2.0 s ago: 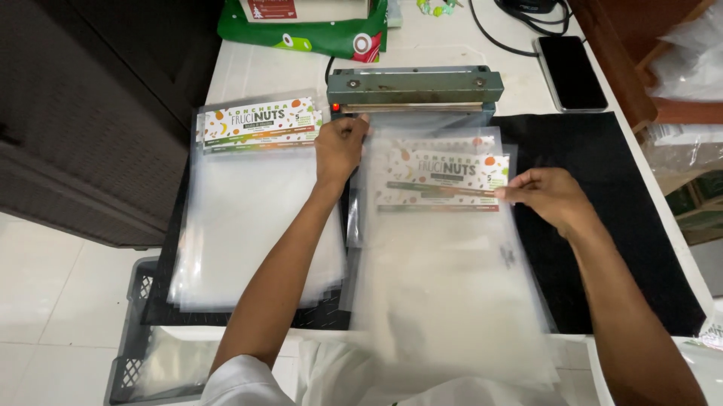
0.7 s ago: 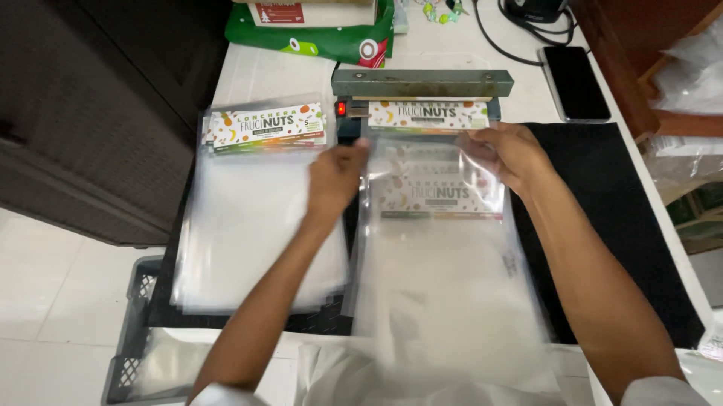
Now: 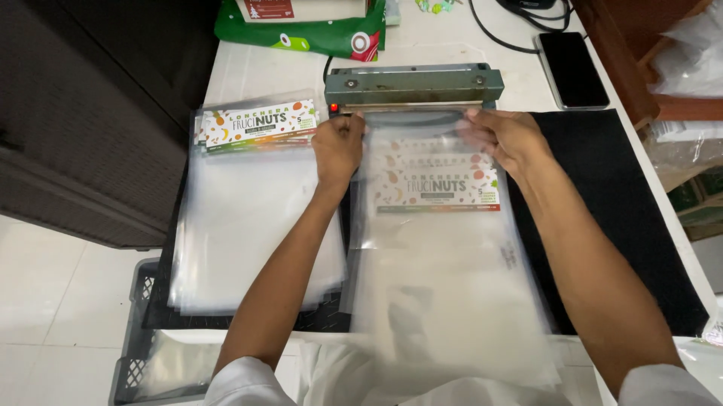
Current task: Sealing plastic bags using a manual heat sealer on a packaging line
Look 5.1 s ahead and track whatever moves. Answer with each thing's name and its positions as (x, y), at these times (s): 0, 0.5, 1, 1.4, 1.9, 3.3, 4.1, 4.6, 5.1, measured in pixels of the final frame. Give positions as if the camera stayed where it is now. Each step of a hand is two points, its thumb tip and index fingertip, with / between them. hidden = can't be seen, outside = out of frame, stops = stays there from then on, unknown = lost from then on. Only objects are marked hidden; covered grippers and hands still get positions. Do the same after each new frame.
clear plastic bag with FruciNuts label: (433, 197) (435, 198) (436, 200) (354, 213) (266, 206) (266, 206) hidden hidden hidden
clear plastic bag with FruciNuts label: hidden (452, 260) (471, 244) (491, 226) (437, 208) (432, 202) (273, 198) (261, 207) (261, 207)
clear plastic bag with FruciNuts label: hidden hidden hidden hidden hidden (455, 258) (481, 221) (437, 201) (435, 199)
left hand: (360, 116)/(365, 128) (362, 117)/(367, 128) (362, 116)/(368, 139) (307, 161)/(306, 164) (236, 172)/(207, 161) (358, 117)/(367, 138) (221, 169)/(216, 184) (355, 133)/(359, 147) (361, 127)/(361, 139)
right hand: (467, 109)/(467, 116) (492, 206)/(517, 154) (504, 191)/(514, 180) (518, 168)/(527, 168) (467, 132)/(468, 128) (486, 201)/(513, 197) (517, 155)/(516, 154) (473, 114)/(474, 120) (467, 113)/(464, 121)

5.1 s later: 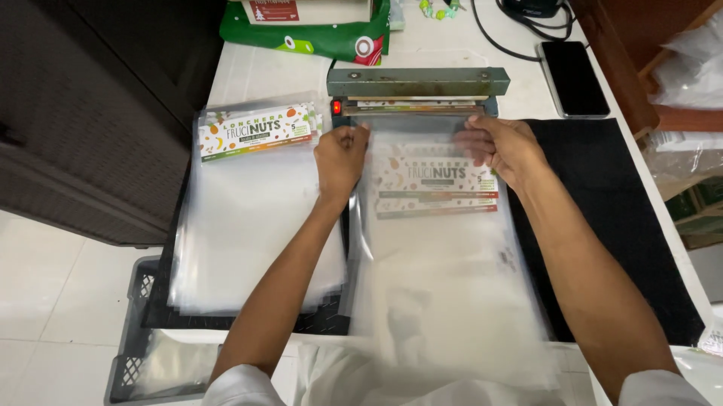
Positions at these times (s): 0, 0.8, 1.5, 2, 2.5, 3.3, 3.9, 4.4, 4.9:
clear plastic bag with FruciNuts label: (435, 203) (434, 203) (420, 213) (264, 204) (264, 204) (264, 204) (264, 204) hidden hidden
clear plastic bag with FruciNuts label: hidden (450, 253) (499, 231) (448, 219) (434, 203) (434, 205) (423, 209) (262, 203) (262, 203)
clear plastic bag with FruciNuts label: hidden hidden hidden hidden hidden (448, 262) (479, 238) (443, 223) (430, 207)
left hand: (362, 130)/(362, 142) (364, 124)/(369, 135) (358, 139)/(360, 165) (213, 168)/(169, 167) (364, 126)/(367, 141) (363, 123)/(369, 136) (352, 137)/(366, 149) (226, 163)/(175, 158) (356, 126)/(357, 138)
right hand: (468, 118)/(465, 126) (485, 200)/(512, 144) (541, 167)/(544, 165) (485, 145)/(484, 144) (469, 120)/(465, 125) (489, 196)/(509, 173) (513, 177)/(530, 179) (477, 142)/(481, 133) (466, 123)/(465, 130)

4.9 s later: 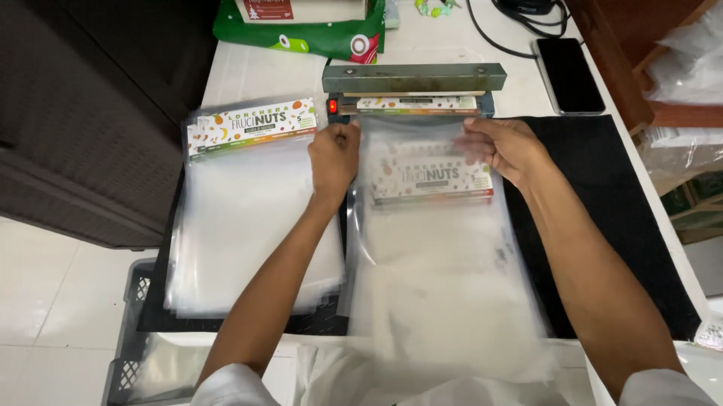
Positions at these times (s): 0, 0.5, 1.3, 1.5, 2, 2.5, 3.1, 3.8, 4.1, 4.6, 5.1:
clear plastic bag with FruciNuts label: (429, 205) (429, 200) (432, 203) (400, 208) (257, 204) (257, 204) (257, 204) (257, 204) (257, 204) hidden hidden
clear plastic bag with FruciNuts label: hidden hidden (459, 244) (480, 227) (438, 219) (428, 203) (428, 200) (430, 204) (370, 202) (258, 205) (258, 205)
clear plastic bag with FruciNuts label: hidden hidden hidden hidden hidden hidden hidden (486, 227) (490, 226) (436, 205) (429, 199)
left hand: (355, 125)/(355, 137) (355, 115)/(361, 127) (363, 128)/(365, 138) (332, 146)/(336, 153) (235, 140)/(201, 156) (358, 123)/(361, 133) (359, 115)/(364, 129) (360, 115)/(367, 137) (307, 152)/(309, 154) (280, 136)/(288, 134) (358, 123)/(360, 133)
right hand: (465, 121)/(464, 127) (480, 122)/(479, 121) (503, 189)/(515, 181) (519, 168)/(530, 169) (473, 141)/(474, 135) (461, 116)/(461, 124) (486, 152)/(483, 141) (527, 164)/(530, 165) (527, 165)/(531, 165) (469, 126)/(468, 127) (464, 113)/(460, 121)

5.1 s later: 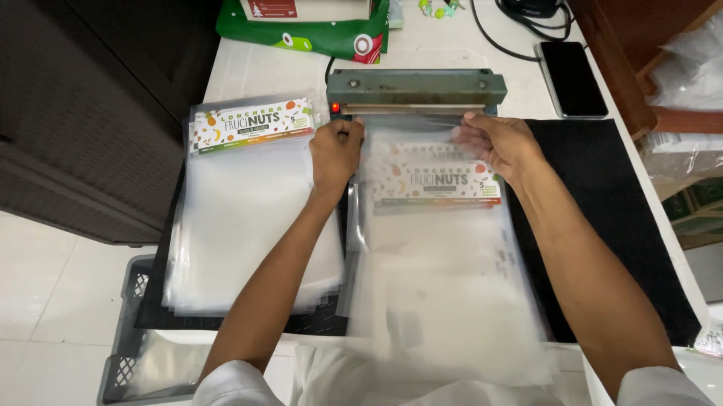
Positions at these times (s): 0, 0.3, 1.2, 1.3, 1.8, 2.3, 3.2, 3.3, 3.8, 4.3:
clear plastic bag with FruciNuts label: (432, 201) (431, 204) (422, 210) (407, 211) (262, 200) (262, 200) (262, 200) (262, 200) (262, 200) hidden
clear plastic bag with FruciNuts label: hidden hidden (462, 252) (467, 248) (452, 226) (431, 204) (429, 203) (430, 204) (396, 210) (262, 201)
clear plastic bag with FruciNuts label: hidden hidden hidden hidden hidden hidden (443, 257) (446, 258) (481, 232) (438, 219)
left hand: (361, 122)/(363, 133) (357, 123)/(361, 133) (351, 145)/(355, 168) (344, 149)/(354, 165) (208, 173)/(177, 174) (359, 130)/(360, 144) (359, 123)/(364, 133) (360, 123)/(365, 133) (330, 152)/(337, 157) (231, 152)/(192, 141)
right hand: (468, 114)/(464, 122) (476, 133)/(473, 132) (506, 197)/(512, 183) (507, 195)/(509, 181) (498, 151)/(501, 141) (466, 124)/(465, 131) (487, 199)/(504, 149) (488, 199)/(508, 159) (525, 169)/(528, 171) (481, 138)/(481, 135)

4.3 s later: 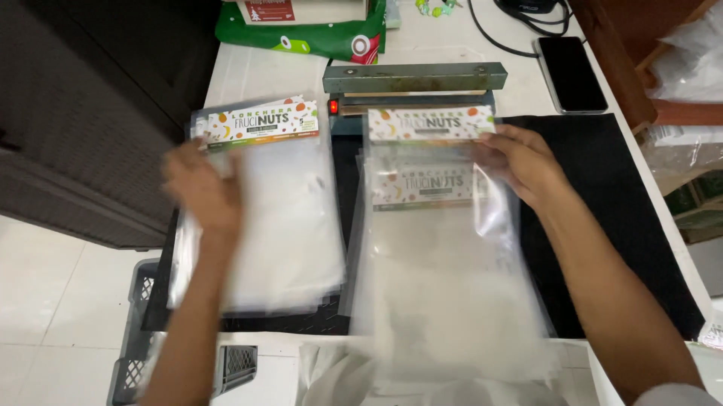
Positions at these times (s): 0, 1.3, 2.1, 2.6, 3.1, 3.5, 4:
clear plastic bag with FruciNuts label: (441, 217) (432, 200) (279, 195) (261, 201) stops
clear plastic bag with FruciNuts label: hidden (448, 258) (485, 222) (430, 202) (433, 196) (433, 198) (435, 201)
left hand: (234, 153)/(195, 142) (360, 117)/(363, 125) (222, 159)/(214, 170) (361, 129)/(359, 142) (359, 106)/(362, 124) (359, 112)/(360, 124) (372, 128)/(369, 143)
right hand: (483, 135)/(483, 132) (490, 198)/(515, 168) (525, 156)/(533, 150) (470, 118)/(469, 124) (467, 106)/(467, 115) (496, 148)/(489, 137) (507, 184)/(519, 176)

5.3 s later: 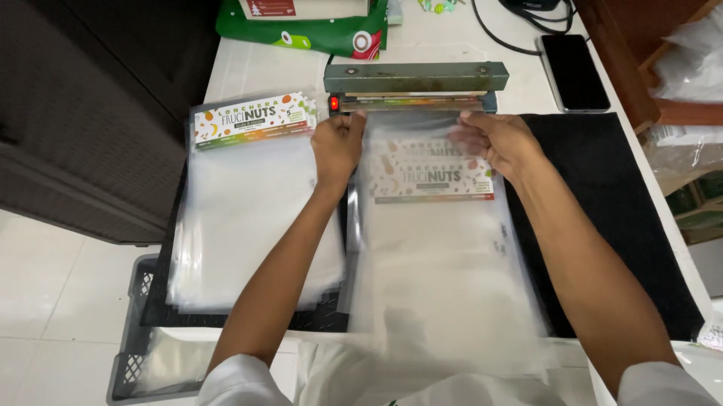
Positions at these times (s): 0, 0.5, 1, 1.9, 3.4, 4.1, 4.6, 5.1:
clear plastic bag with FruciNuts label: (432, 201) (430, 200) (432, 201) (263, 207) (263, 207) hidden hidden hidden
clear plastic bag with FruciNuts label: hidden hidden (448, 254) (438, 215) (429, 199) (270, 194) (258, 199) (258, 199)
clear plastic bag with FruciNuts label: hidden hidden hidden hidden (443, 244) (476, 214) (444, 209) (431, 199)
left hand: (361, 118)/(361, 129) (363, 120)/(365, 134) (361, 119)/(365, 135) (265, 146)/(268, 139) (360, 115)/(364, 127) (219, 157)/(215, 170) (354, 148)/(356, 162) (359, 116)/(363, 128)
right hand: (462, 114)/(461, 122) (476, 142)/(474, 141) (488, 192)/(508, 173) (476, 129)/(480, 127) (488, 188)/(509, 156) (517, 141)/(518, 137) (476, 124)/(475, 123) (464, 109)/(461, 117)

